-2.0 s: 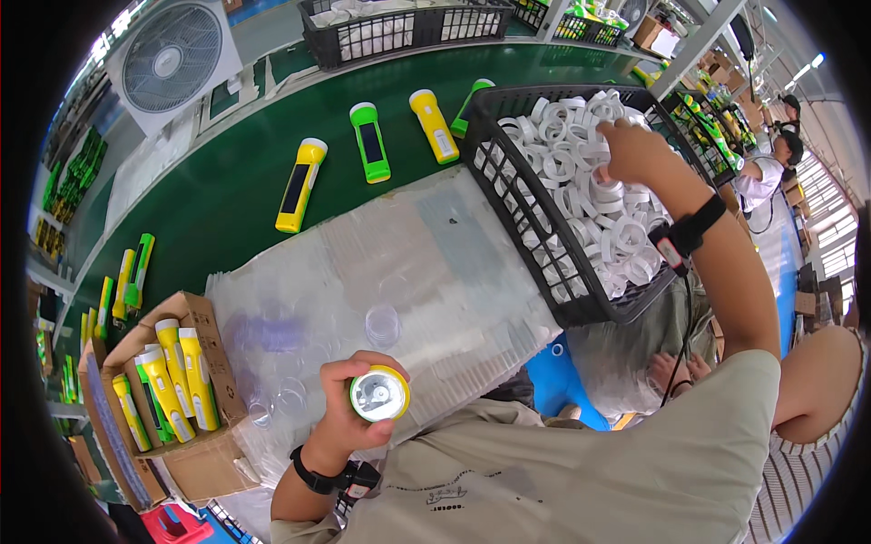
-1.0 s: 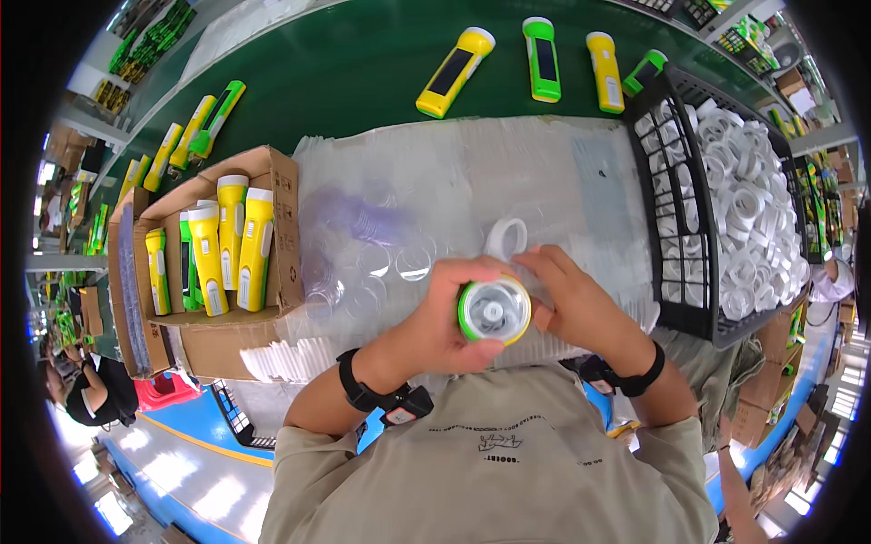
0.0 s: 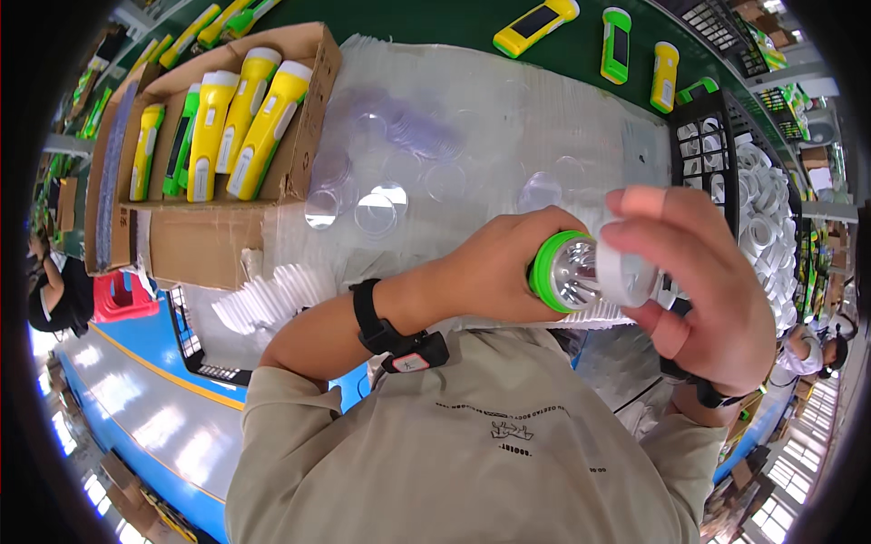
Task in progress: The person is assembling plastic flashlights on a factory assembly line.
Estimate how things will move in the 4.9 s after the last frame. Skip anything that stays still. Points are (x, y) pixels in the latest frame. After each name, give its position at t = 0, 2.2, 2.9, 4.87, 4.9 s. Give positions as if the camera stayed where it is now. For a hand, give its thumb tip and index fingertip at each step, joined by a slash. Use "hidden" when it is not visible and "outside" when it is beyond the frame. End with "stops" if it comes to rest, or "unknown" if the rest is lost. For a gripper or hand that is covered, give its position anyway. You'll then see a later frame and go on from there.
yellow and green flashlight: (561, 272) (614, 262) (564, 244) (593, 362) (598, 299)
white plastic ring: (626, 267) hidden (644, 224) (679, 365) (679, 293)
left hand: (572, 309)/(583, 228) (619, 299)/(623, 248) (613, 265)/(604, 200) (570, 385)/(600, 343) (578, 323)/(595, 277)
right hand: (632, 292)/(617, 219) (634, 287)/(587, 206) (606, 248)/(628, 190) (641, 392)/(649, 320) (635, 326)/(645, 255)

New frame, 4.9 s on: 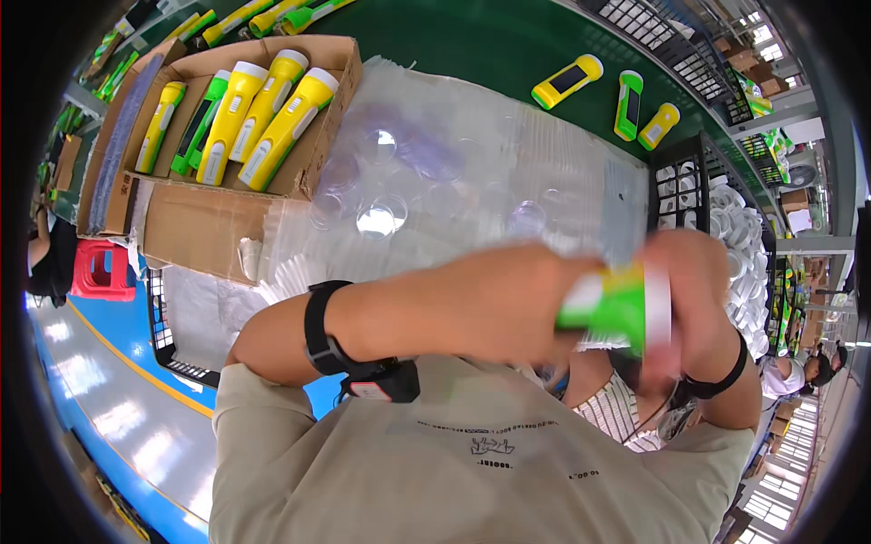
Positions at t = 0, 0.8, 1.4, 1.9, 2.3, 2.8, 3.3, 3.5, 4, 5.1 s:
yellow and green flashlight: (585, 307) (580, 274) (583, 227) (604, 224) (598, 108) (525, 41) stops
yellow and green flashlight: (316, 11) (316, 11) (316, 11) (316, 11) (316, 11) (316, 11) outside outside (496, 266) (492, 310)
white plastic ring: (657, 307) (647, 217) (636, 241) (653, 265) (689, 157) (568, 32) stops
left hand: (564, 334)/(581, 294) (601, 312)/(602, 264) (562, 247)/(583, 190) (543, 219)/(584, 177) (508, 144)/(553, 96) (508, 42)/(476, 21) (340, 1)/outside (434, 23)/outside (471, 300)/(539, 222) (520, 343)/(533, 198)
right hand: (619, 329)/(628, 270) (713, 197)/(628, 105) (634, 323)/(725, 148) (560, 308)/(734, 220) (583, 229)/(686, 182) (559, 269)/(589, 218) (551, 260)/(563, 213) (553, 232)/(590, 178) (479, 299)/(494, 213) (578, 226)/(575, 207)

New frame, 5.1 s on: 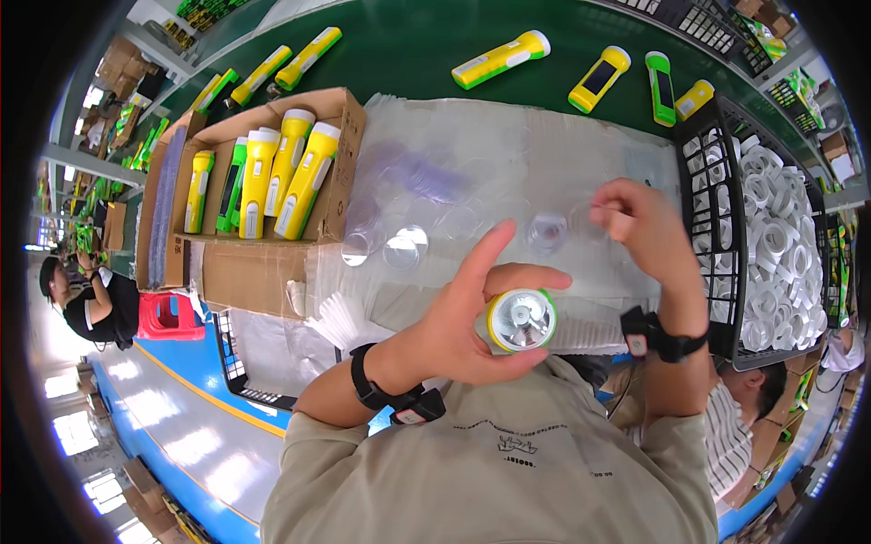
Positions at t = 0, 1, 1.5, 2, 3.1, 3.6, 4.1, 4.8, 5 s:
yellow and green flashlight: (520, 321) (508, 317) (505, 307) (522, 294) (545, 310) (568, 301) (601, 274) (555, 237) (599, 225)
white plastic ring: hidden hidden hidden (729, 154) (542, 325) (576, 303) (614, 272) (619, 226) (608, 227)
clear plastic lens: (588, 219) (511, 315) (506, 307) (525, 293) hidden hidden hidden hidden hidden
left hand: (535, 353)/(511, 216) (528, 354)/(530, 290) (523, 345)/(517, 275) (541, 326)/(538, 270) (574, 331)/(579, 283) (590, 340)/(604, 283) (599, 298)/(590, 252) (593, 269)/(587, 222) (591, 263)/(580, 215)
right hand: (598, 226)/(593, 206) (575, 322)/(561, 230) (741, 202)/(738, 189) (738, 178)/(732, 152) (585, 338)/(523, 316) (577, 349)/(556, 265) (582, 310)/(617, 247) (594, 237)/(608, 201) (614, 273)/(594, 161)

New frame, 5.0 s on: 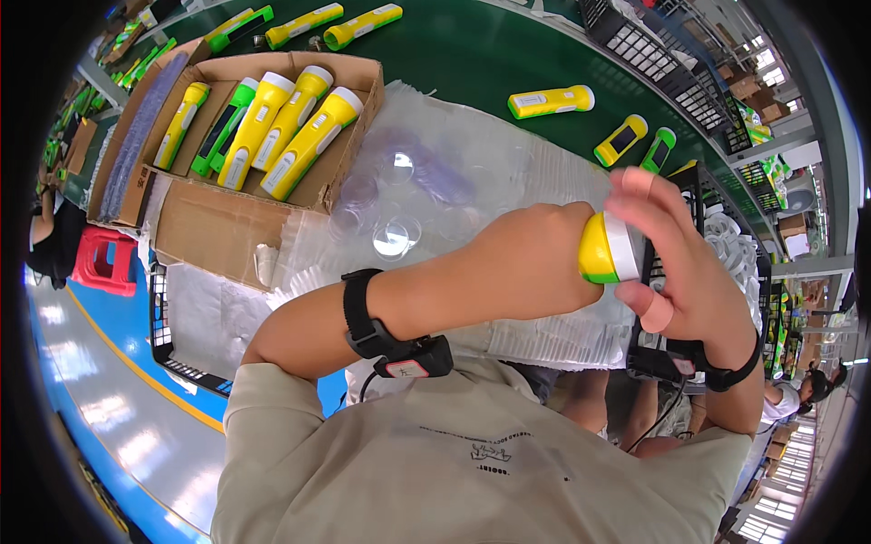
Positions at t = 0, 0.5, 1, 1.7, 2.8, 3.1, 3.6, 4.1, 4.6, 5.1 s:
yellow and green flashlight: (588, 250) (573, 262) (586, 269) (579, 235) (480, 191) (532, 242) (546, 293) (560, 263) (575, 280) (555, 216)
white plastic ring: (625, 246) (610, 249) (620, 267) (604, 201) (595, 217) (598, 230) (596, 267) (613, 254) (626, 263) (608, 226)
left hand: (581, 280)/(578, 237) (581, 290)/(577, 252) (590, 299)/(586, 252) (597, 266)/(602, 227) (492, 217)/(537, 173) (491, 282)/(514, 221) (510, 347)/(537, 291) (502, 303)/(523, 247) (519, 330)/(546, 268) (535, 241)/(547, 190)
right hand: (627, 282)/(620, 194) (589, 285)/(604, 240) (605, 303)/(611, 228) (607, 197)/(585, 133) (548, 261)/(625, 150) (609, 254)/(607, 163) (590, 245)/(594, 230) (628, 238)/(589, 178) (652, 267)/(659, 167) (580, 273)/(704, 200)

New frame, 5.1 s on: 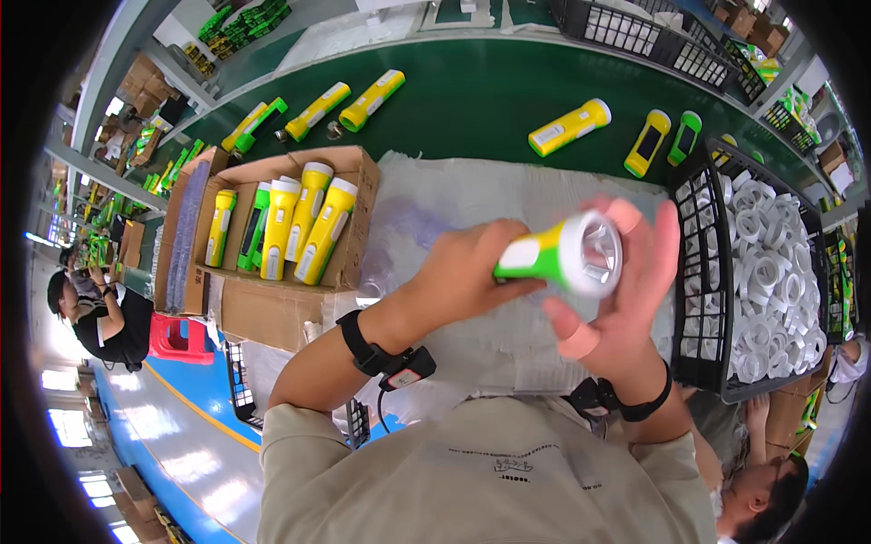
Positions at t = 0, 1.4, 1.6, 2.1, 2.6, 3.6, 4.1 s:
yellow and green flashlight: (533, 258) (505, 125) stops
yellow and green flashlight: (372, 99) (499, 291) (495, 309) (497, 358) (546, 362) (562, 357) (576, 353)
white plastic ring: (592, 254) (539, 106) stops
clear plastic lens: hidden hidden hidden (550, 288) (541, 285) (564, 357) (577, 349)
left hand: (529, 283)/(524, 233) (463, 336)/(467, 243) (435, 371)/(426, 290) (525, 367)/(535, 305) (560, 377)/(577, 331) (577, 398)/(577, 324) (586, 389)/(588, 321)
right hand: (546, 321)/(666, 208) (497, 317)/(500, 254) (491, 342)/(489, 282) (486, 372)/(480, 319) (547, 279)/(552, 262) (568, 354)/(559, 255) (567, 373)/(565, 285)

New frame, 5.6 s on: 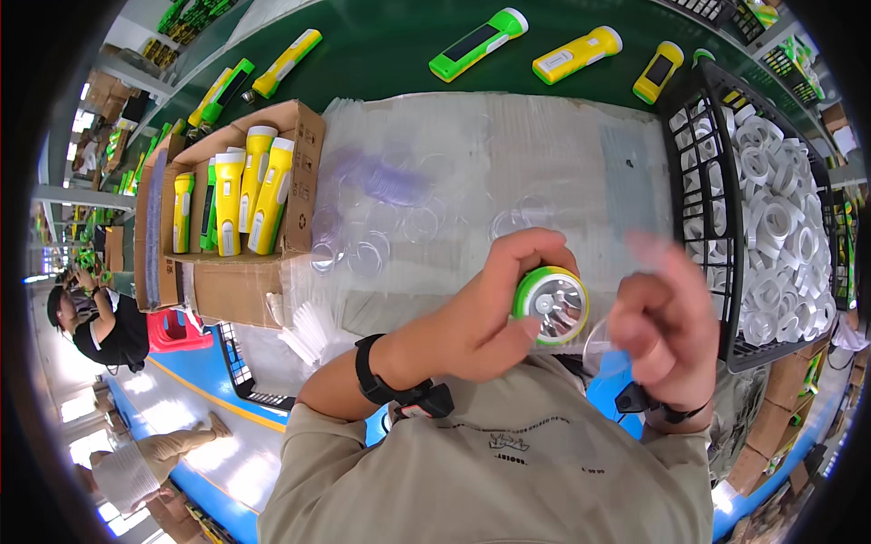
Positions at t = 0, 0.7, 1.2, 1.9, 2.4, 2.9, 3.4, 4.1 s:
yellow and green flashlight: (550, 306) (540, 324) (533, 322) (541, 313) (544, 298) (562, 304) (585, 285) (591, 284)
white plastic ring: hidden hidden hidden hidden (707, 268) (572, 311) (617, 278) (589, 289)
clear plastic lens: (603, 345) (546, 322) (547, 325) (544, 317) (549, 301) (608, 307) (621, 276) (631, 275)
left hand: (540, 324)/(561, 240) (533, 363)/(567, 291) (526, 367)/(554, 284) (539, 355)/(555, 276) (558, 335)/(565, 266) (585, 337)/(583, 273) (586, 320)/(586, 261) (590, 312)/(590, 254)
right hand: (605, 333)/(602, 260) (542, 307)/(544, 204) (589, 324)/(576, 230) (777, 242)/(769, 205) (712, 326)/(712, 209) (582, 357)/(548, 294) (559, 346)/(579, 240) (572, 333)/(584, 234)

